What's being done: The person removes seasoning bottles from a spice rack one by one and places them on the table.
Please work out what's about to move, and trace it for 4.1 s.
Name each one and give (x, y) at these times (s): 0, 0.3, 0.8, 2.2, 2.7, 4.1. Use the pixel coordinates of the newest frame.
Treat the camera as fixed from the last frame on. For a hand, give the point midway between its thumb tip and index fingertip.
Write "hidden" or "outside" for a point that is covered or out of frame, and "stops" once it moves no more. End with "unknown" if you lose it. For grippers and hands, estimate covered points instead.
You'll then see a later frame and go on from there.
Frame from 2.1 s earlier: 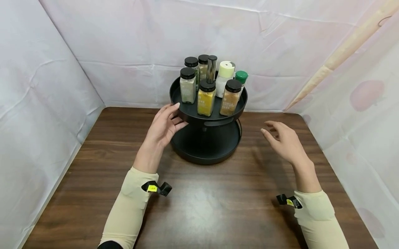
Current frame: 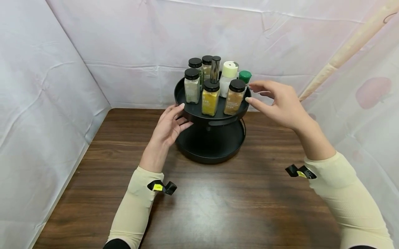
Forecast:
right hand: (249, 93) (247, 91) (239, 90) (233, 91) stops

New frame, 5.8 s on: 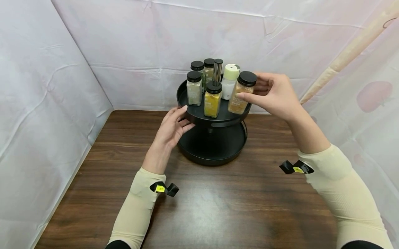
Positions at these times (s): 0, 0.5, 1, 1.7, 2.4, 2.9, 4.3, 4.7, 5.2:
black-capped jar of tan seasoning: (242, 93) (242, 100) (240, 112) (231, 126) (223, 139) (217, 148) (208, 157) (205, 159) (203, 161)
right hand: (240, 88) (241, 95) (239, 111) (230, 124) (221, 138) (214, 147) (205, 157) (201, 161) (198, 163)

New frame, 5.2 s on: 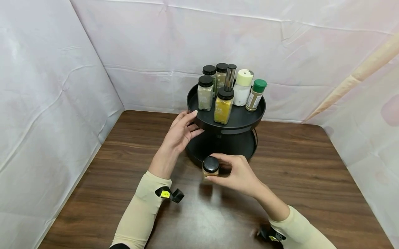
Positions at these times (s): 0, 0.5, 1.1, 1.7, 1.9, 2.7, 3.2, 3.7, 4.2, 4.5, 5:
black-capped jar of tan seasoning: (210, 169) (206, 174) (203, 177) (202, 179) stops
right hand: (205, 171) (201, 175) (198, 178) (197, 180) (197, 181) (197, 182) (197, 181) (202, 176) (210, 168) (212, 165) (219, 160)

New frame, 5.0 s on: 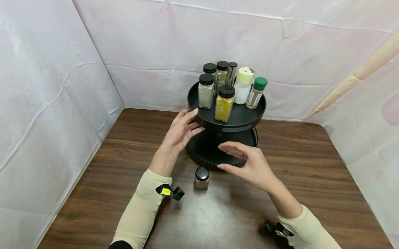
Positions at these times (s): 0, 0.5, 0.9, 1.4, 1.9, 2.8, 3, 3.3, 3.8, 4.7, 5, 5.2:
right hand: (220, 158) (229, 152) (239, 147) (242, 144) (246, 142) (248, 141) (248, 140) (249, 139) (254, 132) (254, 118) (251, 114) (249, 113)

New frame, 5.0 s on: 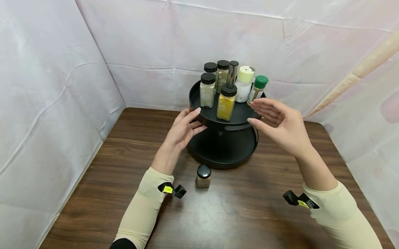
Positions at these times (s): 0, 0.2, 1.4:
right hand: (253, 112) (251, 111) (240, 101)

